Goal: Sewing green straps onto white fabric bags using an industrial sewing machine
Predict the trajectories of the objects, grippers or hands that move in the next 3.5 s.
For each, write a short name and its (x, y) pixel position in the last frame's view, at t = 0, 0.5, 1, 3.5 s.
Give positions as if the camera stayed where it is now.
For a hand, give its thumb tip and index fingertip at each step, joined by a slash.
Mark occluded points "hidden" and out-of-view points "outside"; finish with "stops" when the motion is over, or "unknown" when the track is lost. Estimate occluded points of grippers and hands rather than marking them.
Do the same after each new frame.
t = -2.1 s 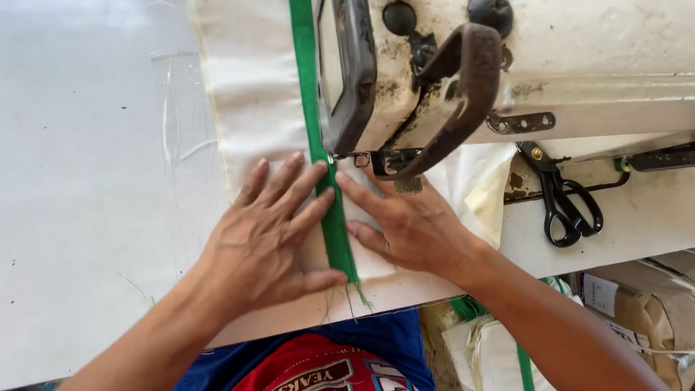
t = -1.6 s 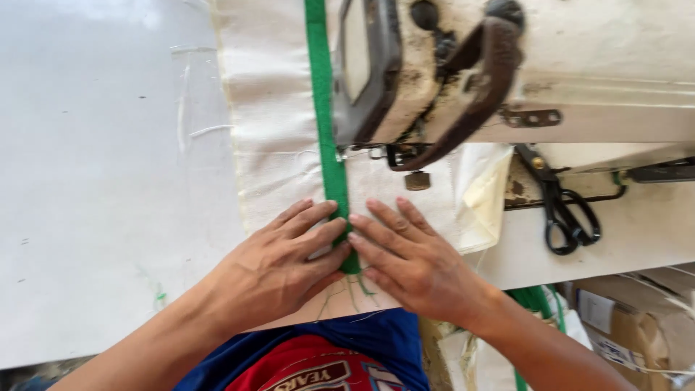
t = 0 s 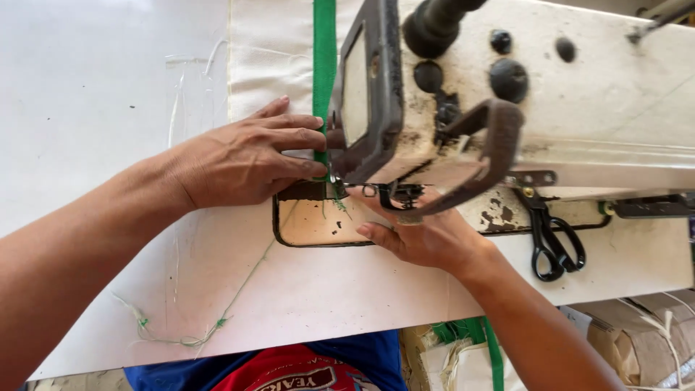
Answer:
white fabric bag panel: (315, 71) (307, 63) (343, 46) outside
green strap: (324, 71) (318, 62) (320, 50) outside
black scissors: (546, 228) (546, 228) (546, 228) (579, 217)
left hand: (294, 182)/(328, 180) (297, 172)/(328, 175) (308, 161)/(330, 160) (204, 288)/(155, 205)
right hand: (360, 234)/(351, 192) (367, 223)/(364, 185) (375, 217)/(374, 180) outside/(193, 380)

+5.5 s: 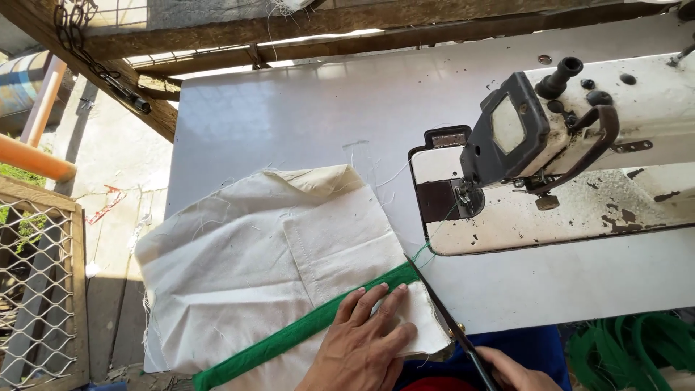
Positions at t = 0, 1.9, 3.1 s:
white fabric bag panel: (288, 277) (316, 214) (318, 225)
green strap: (304, 328) (352, 217) (358, 245)
left hand: (401, 356)/(406, 335) (327, 144)/(312, 120) (219, 341)/(225, 358)

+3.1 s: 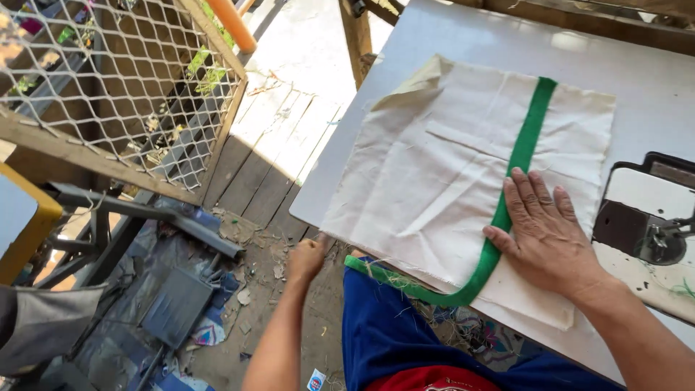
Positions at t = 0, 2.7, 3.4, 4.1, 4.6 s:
white fabric bag panel: (472, 185) (477, 189) (477, 189) (466, 210) (641, 360)
green strap: (502, 223) (523, 289) (407, 192) (422, 209) (580, 356)
right hand: (489, 230)/(507, 179) outside unknown

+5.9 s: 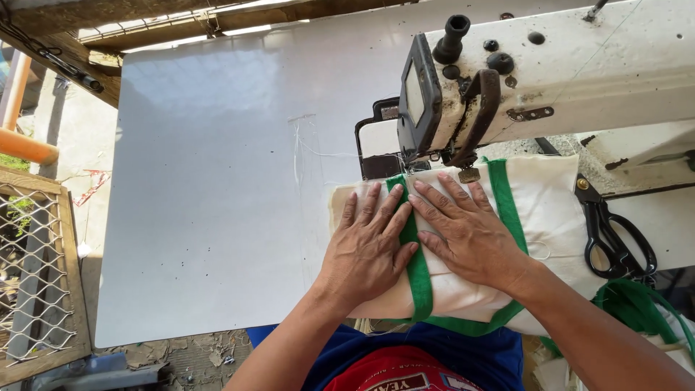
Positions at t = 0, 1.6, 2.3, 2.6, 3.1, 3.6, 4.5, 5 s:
green strap: (419, 272) (424, 271) (421, 267) (421, 268) (421, 269) (419, 257) (411, 255) (413, 255)
black scissors: (597, 212) hidden (630, 191) stops
left hand: (417, 244)/(410, 203) (423, 242)/(412, 196) (415, 234)/(410, 185) (414, 234)/(409, 183) (414, 233)/(408, 184) (414, 223)/(406, 175) (384, 238)/(382, 201) (334, 256)/(339, 230)

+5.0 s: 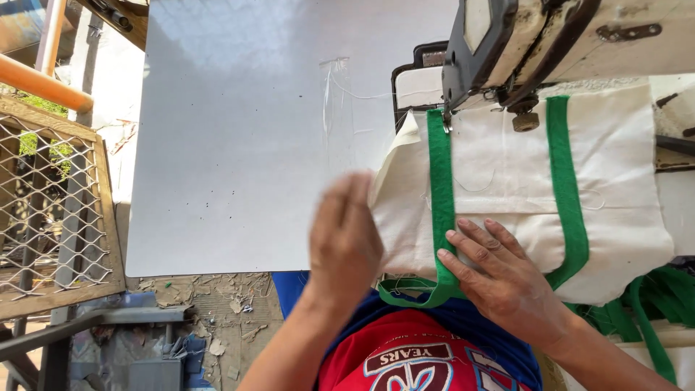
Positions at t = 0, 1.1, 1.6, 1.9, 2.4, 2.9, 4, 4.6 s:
white fabric bag panel: (510, 195) (507, 201) (509, 198) (510, 196) (507, 191) (509, 192) (501, 161) (486, 156)
green strap: (443, 212) (440, 206) (443, 208) (443, 206) (442, 199) (443, 199) (442, 165) (441, 170)
left hand: (360, 202)/(368, 174) (427, 193)/(399, 138) (430, 198)/(434, 155) (445, 220)/(439, 167) (444, 216)/(437, 175) (444, 220)/(437, 176) (444, 154)/(434, 117) (434, 140)/(433, 92)
right hand: (458, 273)/(439, 256) (459, 274)/(437, 257) (456, 274)/(440, 260) (455, 274)/(442, 258) (456, 275)/(448, 268) (450, 277)/(441, 265) (457, 212)/(445, 192) (453, 210)/(442, 178)

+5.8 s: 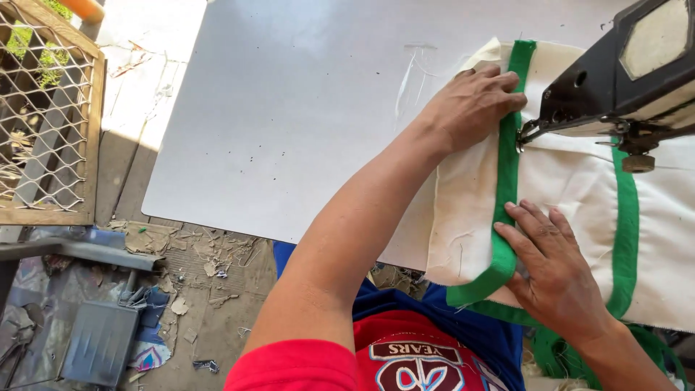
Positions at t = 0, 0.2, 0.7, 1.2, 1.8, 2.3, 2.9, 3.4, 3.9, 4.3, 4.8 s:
white fabric bag panel: (565, 179) (567, 180) (583, 195) (597, 197) (590, 198) (577, 198) (575, 197) (585, 192) (582, 184) (574, 169) (583, 163)
green strap: (507, 174) (508, 172) (513, 180) (522, 181) (517, 183) (516, 184) (508, 188) (521, 180) (518, 174) (511, 174) (518, 182)
left hand: (513, 108)/(515, 111) (509, 115)/(508, 118) (458, 173)/(496, 137) (509, 209)/(521, 169) (499, 167)/(512, 134) (510, 203)/(510, 164) (497, 143)/(516, 112) (520, 234)/(519, 186) (513, 224)/(513, 188) (511, 184)/(513, 147) (517, 207)/(513, 175)
right hand: (502, 266)/(500, 227) (501, 274)/(500, 226) (512, 288)/(507, 256) (503, 291)/(503, 262) (503, 286)/(497, 266) (510, 294)/(502, 272) (504, 292)/(498, 276) (511, 294)/(505, 279) (509, 285)/(505, 264) (504, 253)/(507, 222) (513, 279)/(512, 260)

